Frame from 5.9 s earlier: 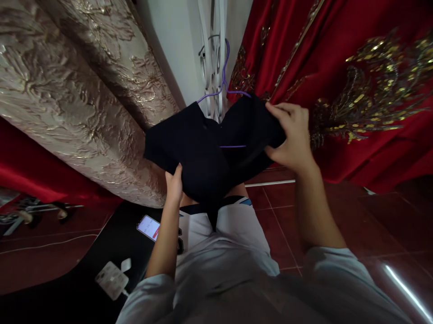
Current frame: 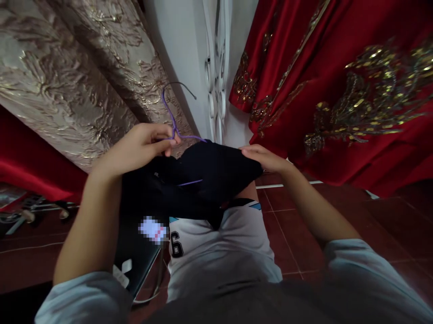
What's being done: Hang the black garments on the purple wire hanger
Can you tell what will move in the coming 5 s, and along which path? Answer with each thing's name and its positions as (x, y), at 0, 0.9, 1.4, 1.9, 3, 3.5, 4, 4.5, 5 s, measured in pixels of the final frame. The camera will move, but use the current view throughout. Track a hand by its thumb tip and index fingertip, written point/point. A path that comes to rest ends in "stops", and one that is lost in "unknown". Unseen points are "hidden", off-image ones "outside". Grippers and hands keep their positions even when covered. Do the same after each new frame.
black garment: (211, 173) (222, 154) (224, 151) (223, 151) (223, 154) (236, 155) (220, 187) (221, 173) (224, 171)
purple wire hanger: (177, 137) (214, 103) stops
left hand: (179, 147)/(178, 149) (206, 171)/(214, 171) (217, 185)/(221, 188) (216, 185)/(209, 179) (226, 127)/(224, 129) (182, 158)/(183, 163) (213, 169)/(218, 166) (204, 177)/(205, 172) (176, 164)/(180, 162)
right hand: (240, 148)/(241, 155) (296, 125)/(288, 132) (215, 178)/(217, 196) (218, 180)/(223, 193) (224, 137)/(228, 148) (231, 168)/(229, 175) (218, 171)/(216, 174) (221, 141)/(218, 144) (241, 139)/(253, 146)

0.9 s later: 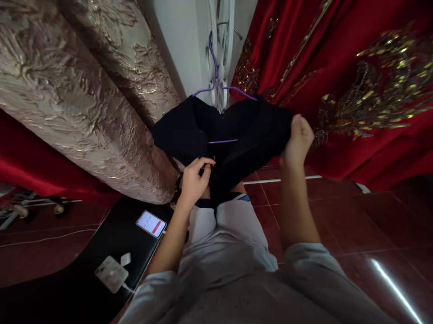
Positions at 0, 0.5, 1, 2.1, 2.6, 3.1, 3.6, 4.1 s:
black garment: (223, 147) (226, 144) (224, 144) (225, 147) (237, 148) (221, 180) (222, 167) (225, 164)
left hand: (207, 165)/(214, 164) (218, 178)/(223, 182) (216, 179)/(209, 173) (230, 117)/(227, 119) (181, 151)/(182, 156) (214, 162)/(218, 159) (204, 171)/(205, 166) (175, 157)/(179, 155)
right hand: (302, 116)/(292, 124) (216, 172)/(217, 189) (219, 174)/(223, 187) (227, 128)/(230, 141) (232, 161)/(230, 169) (219, 164)/(217, 167) (223, 133)/(218, 137) (243, 132)/(255, 139)

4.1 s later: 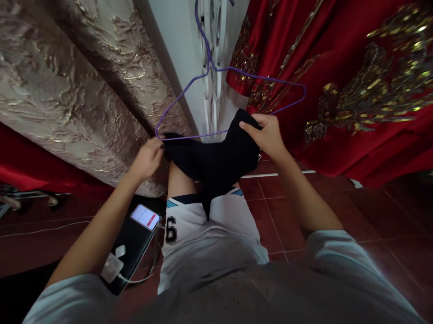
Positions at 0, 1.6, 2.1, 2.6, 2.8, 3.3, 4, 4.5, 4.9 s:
black garment: (218, 160) (219, 139) (205, 168) (172, 204) (209, 154) (217, 141) (216, 140) (211, 138) (222, 131)
purple wire hanger: (211, 72) (207, 75) (159, 115) (192, 140) (241, 103) (225, 64) (223, 65) (226, 68) (226, 68)
left hand: (167, 152)/(171, 150) (168, 92)/(158, 98) (171, 107)/(174, 113) (210, 145)/(200, 127) (165, 133)/(168, 130) (174, 144)/(168, 137) (179, 158)/(172, 153) (181, 168)/(169, 162) (215, 175)/(215, 175)

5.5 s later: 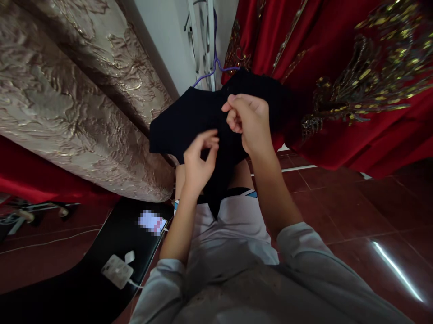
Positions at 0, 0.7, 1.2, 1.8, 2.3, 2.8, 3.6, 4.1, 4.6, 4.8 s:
black garment: (215, 121) (206, 125) (240, 139) (245, 141) (234, 162) (213, 163) (210, 158) (221, 144) (225, 137) (232, 131)
left hand: (220, 148)/(216, 133) (138, 88)/(144, 94) (216, 147)/(216, 151) (236, 160)/(239, 163) (219, 169)/(231, 166) (177, 162)/(175, 168) (164, 115)/(170, 110) (162, 98)/(164, 105) (173, 107)/(172, 103) (180, 90)/(184, 83)
right hand: (227, 86)/(222, 112) (206, 130)/(213, 142) (265, 157)/(261, 160) (216, 180)/(214, 164) (234, 181)/(235, 184) (236, 129)/(233, 126) (243, 132)/(246, 132) (273, 119)/(277, 123) unknown

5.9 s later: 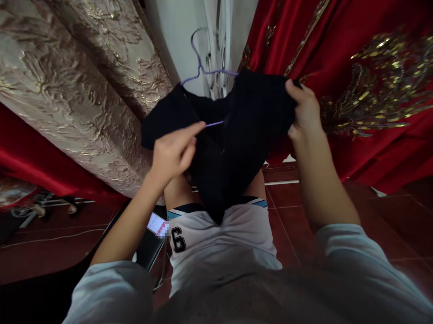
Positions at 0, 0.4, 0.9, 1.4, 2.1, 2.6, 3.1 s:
black garment: (223, 144) (224, 151) (224, 148) (218, 141) (219, 145) (228, 144) (227, 176)
purple wire hanger: (202, 72) (214, 92) stops
left hand: (192, 140)/(197, 123) (216, 174)/(209, 176) (218, 179)/(211, 170) (224, 178)/(224, 177) (208, 115)/(205, 115) (168, 159)/(171, 161) (195, 161)/(205, 161)
right hand: (282, 85)/(274, 89) (293, 143)/(300, 139) (220, 180)/(222, 189) (225, 137)/(221, 147) (223, 141)/(220, 152) (233, 166)/(228, 172) (208, 183)/(207, 174)

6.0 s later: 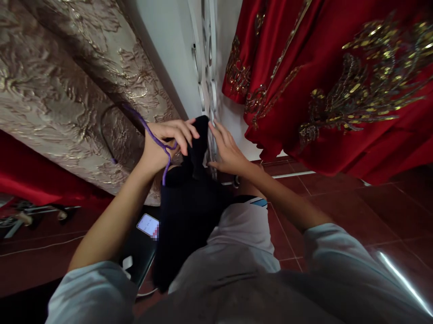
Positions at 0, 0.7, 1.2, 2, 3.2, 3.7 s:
black garment: (189, 207) (214, 140) (212, 135) (215, 144) (215, 140) (216, 140)
purple wire hanger: (164, 149) (238, 72) (230, 61) (222, 85) stops
left hand: (192, 142)/(185, 153) (155, 142)/(181, 142) unknown
right hand: (208, 161)/(205, 127) (266, 127)/(280, 97) (266, 115)/(278, 84) (232, 154)/(238, 150) (231, 97)/(227, 122) (218, 143)/(217, 153)

